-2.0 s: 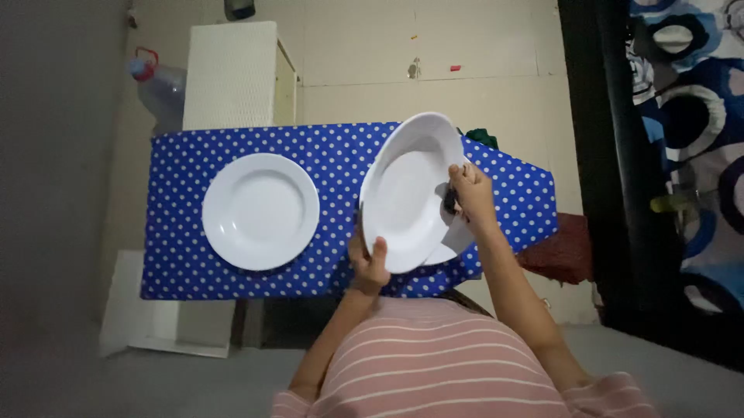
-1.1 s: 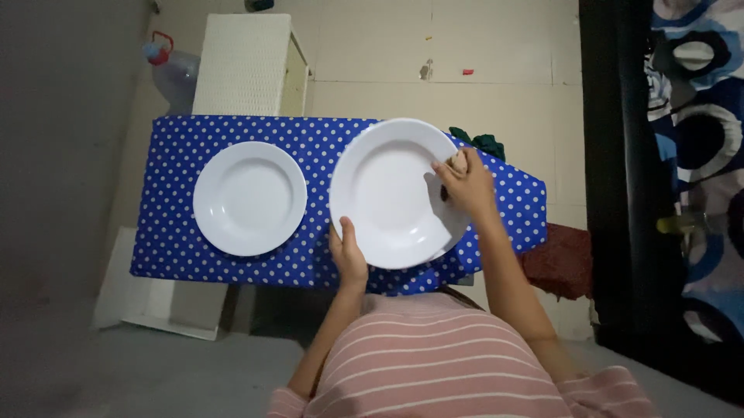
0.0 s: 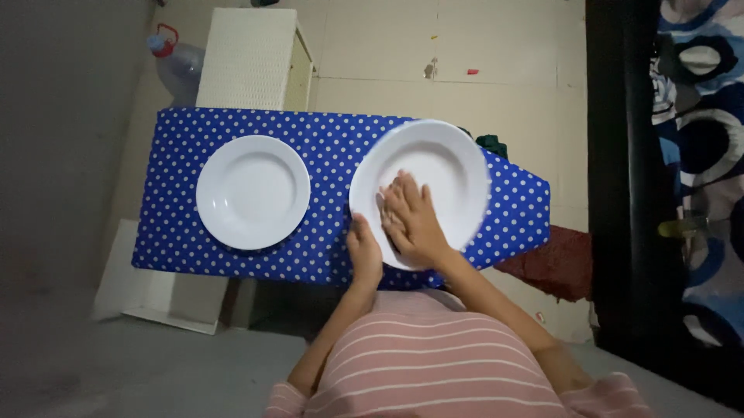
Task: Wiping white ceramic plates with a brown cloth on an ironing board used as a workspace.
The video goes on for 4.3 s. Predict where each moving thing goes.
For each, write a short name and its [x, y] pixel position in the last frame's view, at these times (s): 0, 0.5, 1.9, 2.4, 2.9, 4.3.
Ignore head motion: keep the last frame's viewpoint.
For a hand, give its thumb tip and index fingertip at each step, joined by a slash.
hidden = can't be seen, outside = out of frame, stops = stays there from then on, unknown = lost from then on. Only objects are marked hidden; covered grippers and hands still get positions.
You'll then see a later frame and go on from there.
white ceramic plate: [420, 194] [410, 191] [430, 184] [417, 183] [392, 182] [382, 149]
brown cloth: [391, 215] [366, 212] [512, 221] [498, 173] [472, 156] [412, 205]
left hand: [356, 216]/[371, 211] [353, 209]/[365, 198] [374, 192]/[339, 175] [358, 206]/[368, 226] [332, 216]/[343, 236] [339, 195]/[349, 181]
right hand: [387, 224]/[383, 190] [367, 222]/[361, 197] [510, 197]/[512, 194] [474, 158]/[496, 140] [467, 127]/[457, 129] [408, 207]/[402, 189]

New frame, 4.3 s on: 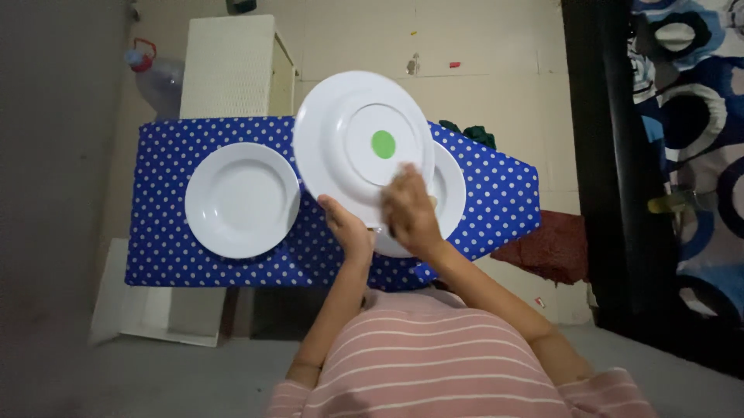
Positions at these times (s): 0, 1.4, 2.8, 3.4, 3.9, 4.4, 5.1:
white ceramic plate: [363, 149] [408, 207] [382, 188] stops
white ceramic plate: [242, 200] [242, 200] [242, 200] [239, 196] [267, 217] [214, 206] [225, 223]
brown cloth: [395, 203] [477, 178] [258, 199] [237, 211] [235, 173] [233, 155] [265, 170]
left hand: [322, 199]/[333, 183] [345, 205]/[338, 176] [190, 220]/[179, 207] [215, 217]/[219, 206] [231, 222]/[247, 226] [192, 224]/[201, 219] [202, 214]/[221, 199]
right hand: [391, 206]/[384, 188] [458, 198]/[460, 182] [261, 181]/[262, 169] [228, 222]/[233, 191] [232, 172]/[233, 141] [215, 175]/[226, 124] [248, 184]/[263, 173]

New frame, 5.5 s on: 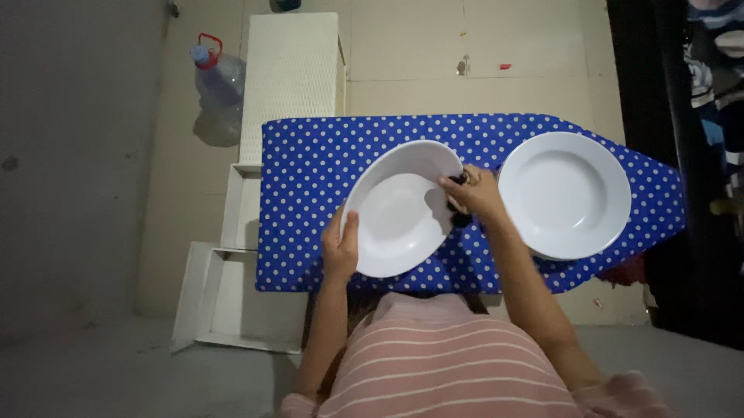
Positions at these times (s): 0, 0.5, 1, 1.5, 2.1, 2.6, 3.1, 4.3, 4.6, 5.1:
white ceramic plate: [402, 209] [408, 168] [418, 225] [404, 160] [418, 201] [432, 211] [401, 210] [399, 205] [393, 202] [412, 209]
brown cloth: [462, 197] [450, 207] [481, 184] [453, 218] [471, 179] [448, 170] [434, 198] [470, 192] [430, 217] [442, 168]
left hand: [352, 212]/[355, 199] [389, 229]/[379, 214] [372, 212]/[376, 211] [391, 216]/[382, 203] [363, 220]/[379, 213] [379, 226]/[387, 246] [345, 225]/[359, 215] [347, 232]/[357, 208] [354, 230]/[360, 209] [361, 233]/[371, 218]
right hand: [439, 184]/[446, 185] [448, 180]/[447, 188] [452, 186]/[464, 187] [448, 184]/[446, 189] [449, 175]/[469, 156] [430, 183]/[461, 140] [430, 212]/[422, 178] [453, 200]/[457, 178] [423, 222]/[429, 192] [437, 172]/[443, 133]

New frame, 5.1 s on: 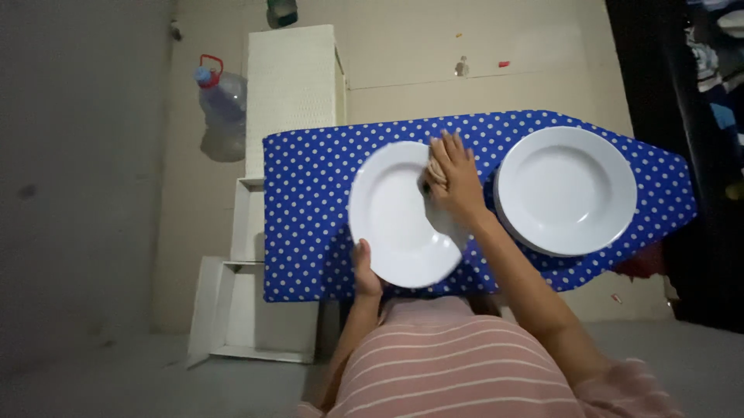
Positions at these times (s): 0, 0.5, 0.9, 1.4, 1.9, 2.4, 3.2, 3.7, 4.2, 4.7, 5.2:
white ceramic plate: [410, 215] [440, 223] [386, 213] [404, 207] [405, 186] [381, 197] [371, 195] [394, 219] [362, 174] [399, 212] [392, 195]
brown cloth: [435, 173] [403, 182] [391, 238] [391, 245] [479, 210] [484, 189] [447, 175] [456, 168] [419, 206] [400, 185] [475, 205]
left hand: [361, 241]/[371, 226] [386, 236]/[393, 220] [330, 236]/[350, 219] [350, 227]/[365, 209] [330, 214]/[306, 200] [347, 226]/[348, 227] [313, 235]/[322, 236] [344, 230]/[349, 228] [323, 227]/[325, 213] [329, 242]/[345, 233] [320, 206]/[334, 204]
right hand: [430, 177]/[433, 139] [399, 198]/[405, 163] [394, 253]/[380, 239] [397, 291]/[374, 220] [452, 204]/[447, 195] [455, 180]/[474, 171] [448, 152]/[448, 156] [438, 162]/[439, 167] [405, 201]/[426, 168] [384, 188]/[384, 164] [453, 208]/[456, 204]

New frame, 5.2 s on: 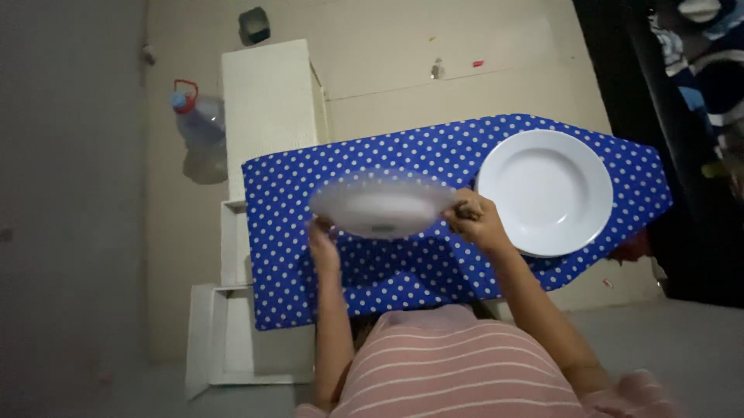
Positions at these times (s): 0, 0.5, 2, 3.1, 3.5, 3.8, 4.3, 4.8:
white ceramic plate: [545, 192] [545, 192] [561, 184] [603, 194] [565, 166] [620, 187] [566, 171] [596, 199]
brown cloth: [466, 210] [444, 241] [622, 187] [579, 154] [569, 197] [578, 164] [567, 186] [562, 150]
left hand: [311, 221]/[326, 217] [359, 237]/[341, 208] [503, 195]/[482, 179] [537, 198]/[539, 185] [504, 192]/[502, 176] [544, 196]/[541, 184] [512, 203]/[508, 188] [529, 207]/[531, 197]
right hand: [444, 215]/[447, 211] [441, 245]/[428, 238] [606, 188]/[606, 171] [567, 167]/[568, 137] [569, 204]/[561, 165] [573, 187]/[577, 148] [561, 195]/[562, 156] [549, 157]/[554, 121]

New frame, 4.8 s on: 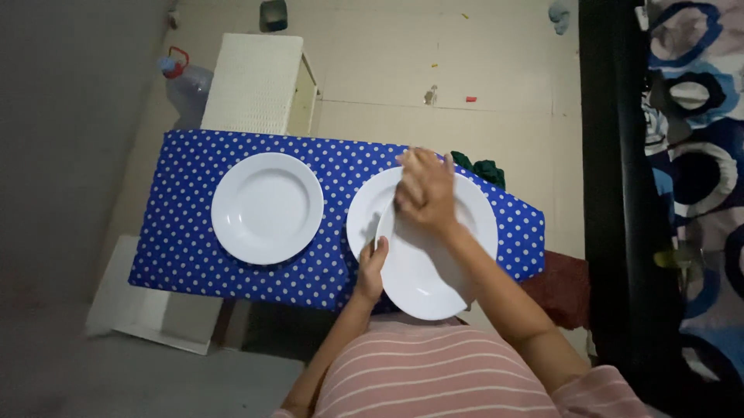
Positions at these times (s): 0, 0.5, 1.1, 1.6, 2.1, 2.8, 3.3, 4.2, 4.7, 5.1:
white ceramic plate: [432, 244] [397, 217] [399, 221] [394, 201] [405, 229] [384, 203] [393, 224] [277, 208] stops
brown cloth: [409, 188] [454, 209] [472, 219] [454, 228] [474, 231] [403, 226] [388, 183] [322, 203] [414, 205] [471, 237]
left hand: [381, 237]/[395, 228] [355, 245]/[360, 228] [307, 254]/[330, 217] [339, 223]/[343, 212] [335, 243]/[347, 215] [339, 230]/[346, 220] [336, 227]/[345, 232] [240, 220]/[221, 207] [263, 212]/[246, 193] [370, 239]/[358, 213]
right hand: [398, 191]/[403, 158] [444, 196]/[444, 199] [459, 210]/[458, 210] [449, 211]/[448, 208] [464, 226]/[461, 221] [403, 235]/[410, 198] [384, 189]/[391, 144] [319, 207]/[327, 181] [409, 197]/[420, 180] [469, 228]/[484, 218]

